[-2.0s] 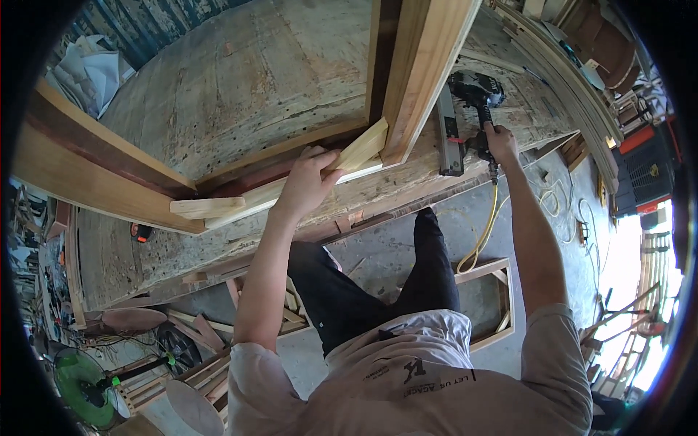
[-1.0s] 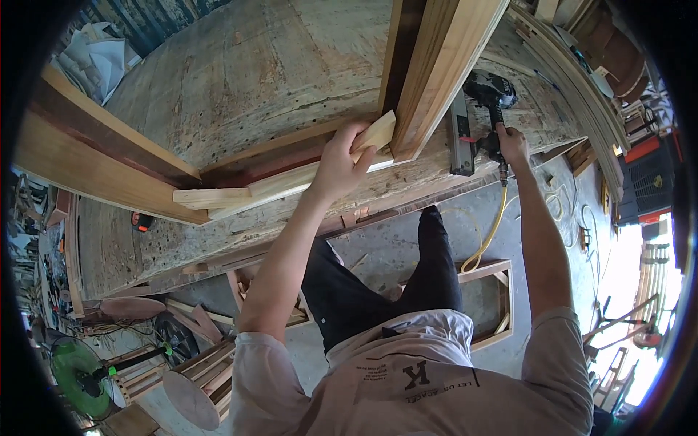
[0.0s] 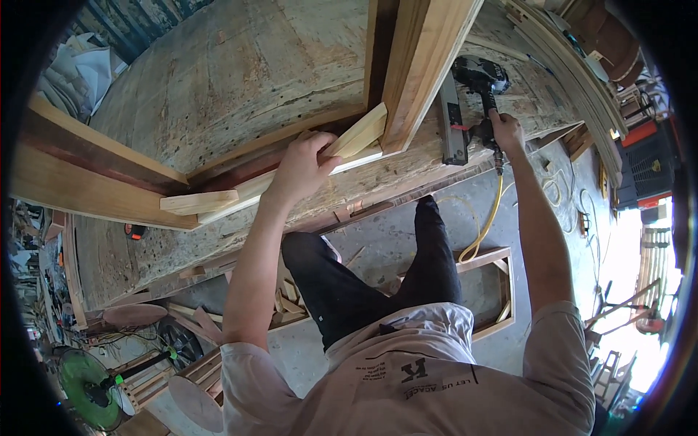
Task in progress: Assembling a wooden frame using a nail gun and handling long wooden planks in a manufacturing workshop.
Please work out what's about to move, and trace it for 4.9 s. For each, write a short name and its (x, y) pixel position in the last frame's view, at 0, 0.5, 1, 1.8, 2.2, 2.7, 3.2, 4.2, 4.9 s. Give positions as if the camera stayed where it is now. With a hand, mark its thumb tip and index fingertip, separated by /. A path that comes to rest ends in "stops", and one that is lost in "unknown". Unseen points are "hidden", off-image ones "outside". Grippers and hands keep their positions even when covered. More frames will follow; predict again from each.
short angled wooden brace: (357, 134) (358, 136) (352, 139) (339, 115) (367, 126) (362, 128) (355, 134) (364, 135) (365, 134)
black pneumatic nail gun: (473, 105) (476, 105) (469, 104) (473, 104) (474, 104) (472, 103) (473, 104) (478, 109) (481, 127)
left hand: (340, 158)/(336, 140) (341, 159)/(336, 141) (341, 156)/(333, 140) (348, 131)/(328, 94) (372, 139)/(364, 118) (369, 145)/(359, 117) (336, 160)/(332, 146) (347, 160)/(334, 152) (345, 161)/(336, 150)
right hand: (491, 109)/(497, 121) (492, 109)/(498, 121) (489, 111)/(494, 121) (491, 110)/(496, 120) (492, 110)/(498, 120) (490, 110)/(495, 120) (491, 110)/(497, 121) (483, 103)/(483, 106) (478, 115)/(483, 115)

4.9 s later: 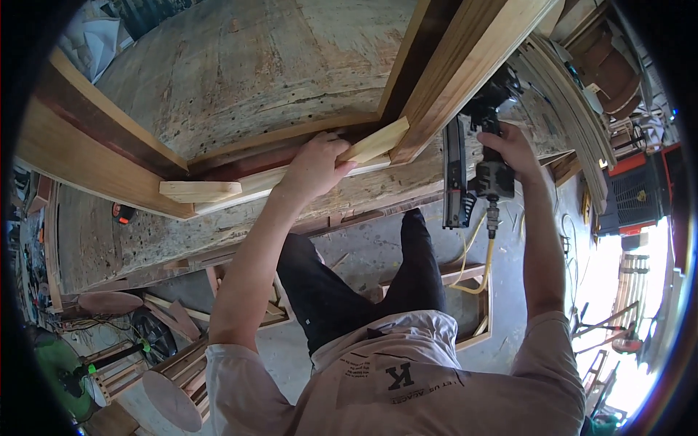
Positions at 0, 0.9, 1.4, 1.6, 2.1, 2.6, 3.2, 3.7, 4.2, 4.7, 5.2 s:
short angled wooden brace: (374, 143) (376, 141) (400, 124) (399, 122) (400, 123) (347, 156) (352, 153) hidden hidden hidden hidden
black pneumatic nail gun: (482, 147) (468, 246) (345, 201) (346, 195) (339, 185) (395, 218) (419, 184) (363, 158) (336, 164) (355, 166) (347, 162)
left hand: (352, 167)/(343, 155) (351, 164)/(343, 154) (337, 180)/(347, 155) (313, 176)/(337, 154) (316, 162)/(316, 143) (341, 170)/(338, 142) (345, 164)/(339, 159) (328, 158)/(333, 149) (310, 143)/(313, 130) (307, 139)/(311, 129) (303, 138)/(309, 131)
right hand: (481, 136)/(485, 137) (436, 295)/(439, 272) (338, 258)/(376, 192) (335, 250)/(380, 188) (315, 238)/(361, 185) (365, 266)/(373, 262) (421, 259)/(404, 195) (373, 202)/(359, 179) (340, 202)/(358, 209) (359, 200)/(353, 178) (347, 196)/(352, 181)

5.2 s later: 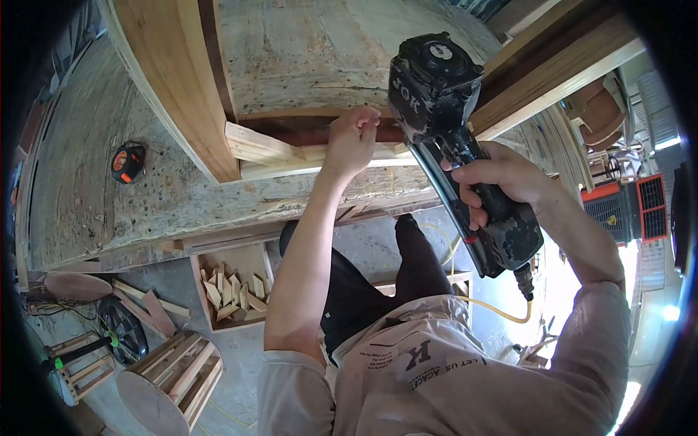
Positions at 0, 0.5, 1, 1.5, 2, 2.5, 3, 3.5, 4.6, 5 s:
black pneumatic nail gun: (453, 147) (497, 186) (558, 167) (583, 157) (577, 183) (596, 220) (524, 207) (499, 200) (525, 225) (531, 219)
left hand: (370, 121)/(376, 116) (412, 222)/(401, 185) (417, 172)/(431, 150) (427, 151)/(444, 152) (430, 185)/(431, 167) (440, 262)/(435, 202) (367, 123)/(352, 100) (364, 128)/(350, 104) (362, 119)/(347, 103) (372, 127)/(354, 116)
right hand: (458, 174)/(444, 165) (399, 248)/(416, 189) (458, 239)/(457, 231) (459, 234)/(455, 231) (459, 244)/(460, 231) (450, 285)/(455, 240) (452, 256)/(458, 217) (449, 252)/(457, 212) (460, 264)/(469, 221) (452, 261)/(451, 265)

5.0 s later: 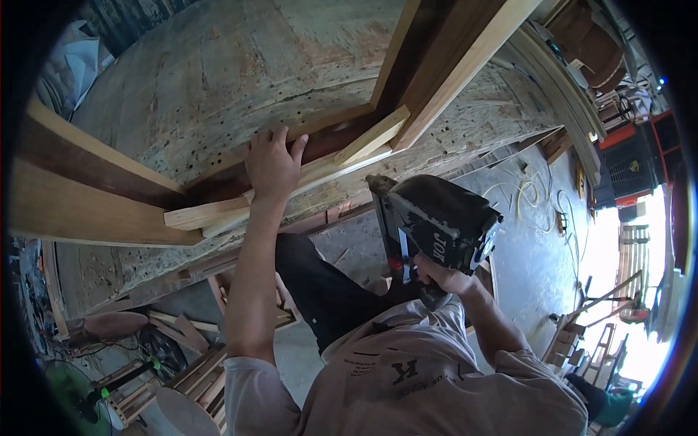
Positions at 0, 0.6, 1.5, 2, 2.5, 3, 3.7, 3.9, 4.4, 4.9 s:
black pneumatic nail gun: (433, 231) (432, 212) (422, 211) (436, 212) (480, 172) (470, 86) stops
rectangular wooden frame: (314, 153) (314, 153) (314, 153) (314, 153) (314, 153) outside hidden hidden (321, 246) (569, 196)
left hand: (304, 138)/(285, 131) (302, 139)/(285, 131) (305, 133)/(286, 131) (303, 139)/(284, 135) (292, 138)/(272, 135) (295, 143)/(275, 127) (66, 180)/(77, 151) (66, 189)/(82, 155) (124, 267)/(151, 201) (461, 271)/(460, 254)
right hand: (416, 261)/(417, 264) (422, 238)/(424, 252) (410, 244)/(410, 254) (421, 248)/(414, 251) (475, 197)/(473, 190) (456, 44)/(461, 46) unknown

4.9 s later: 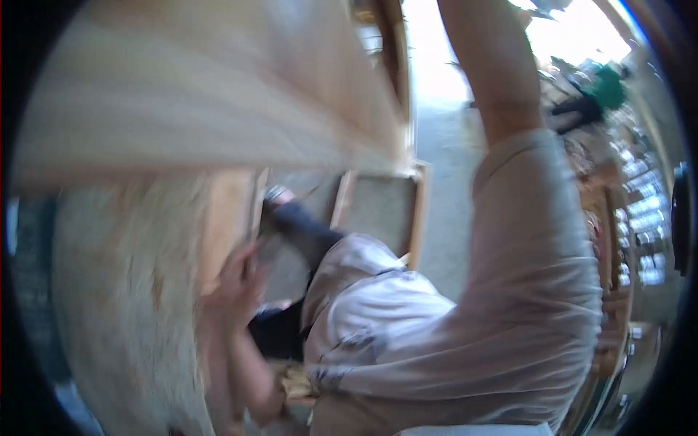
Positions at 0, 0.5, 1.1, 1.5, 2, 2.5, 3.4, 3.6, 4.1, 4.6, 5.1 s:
rectangular wooden frame: (273, 98) (439, 128) (398, 188) (402, 199) (391, 187) stops
left hand: (259, 256)/(256, 244) (167, 233)/(172, 231) (186, 259)/(188, 258) (179, 293)/(177, 290) (176, 289)/(161, 289) (178, 297)/(164, 299) (271, 339)/(273, 357) (274, 325)/(260, 336) (251, 266)/(232, 266) (273, 285)/(269, 288) (265, 275)/(253, 234)
right hand: outside (453, 62)/(445, 68) (383, 183)/(388, 179) (397, 249)/(400, 241) (270, 122)/(268, 129) (284, 87)/(281, 92) (236, 255)/(227, 243) (231, 254)/(223, 243) (237, 259)/(226, 245) (239, 237)/(230, 237) (288, 268)/(261, 240)

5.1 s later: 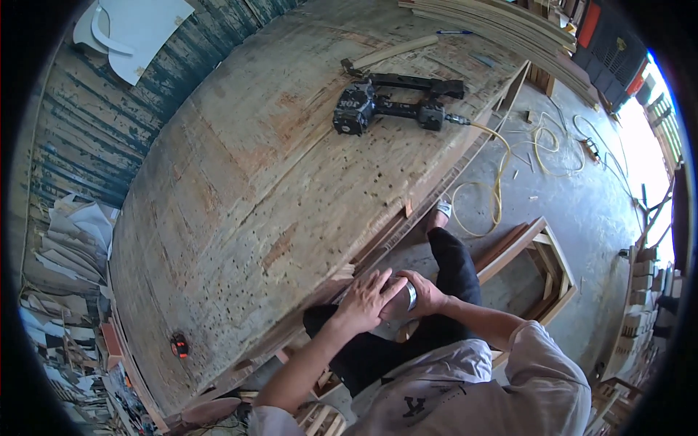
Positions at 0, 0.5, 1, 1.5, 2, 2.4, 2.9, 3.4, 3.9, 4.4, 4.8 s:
stainless steel flask: (404, 296) (403, 337) (419, 369) (417, 357) (417, 404) outside outside hidden hidden hidden hidden
round black and steel flask lid: (387, 299) (388, 351) outside outside outside outside (282, 421) (277, 418) (273, 411) (268, 409) (267, 405)
left hand: (383, 314)/(404, 277) (390, 365)/(400, 314) outside/(306, 432) outside outside outside/(276, 404) (244, 430)/(268, 388) (240, 427)/(261, 394) (241, 421)/(258, 386) (249, 422)/(265, 380) (239, 414)/(254, 375)
right hand: (404, 311)/(400, 273) (400, 344)/(397, 301) (417, 382)/(430, 331) (413, 377)/(426, 312) (420, 399)/(445, 362) outside unknown

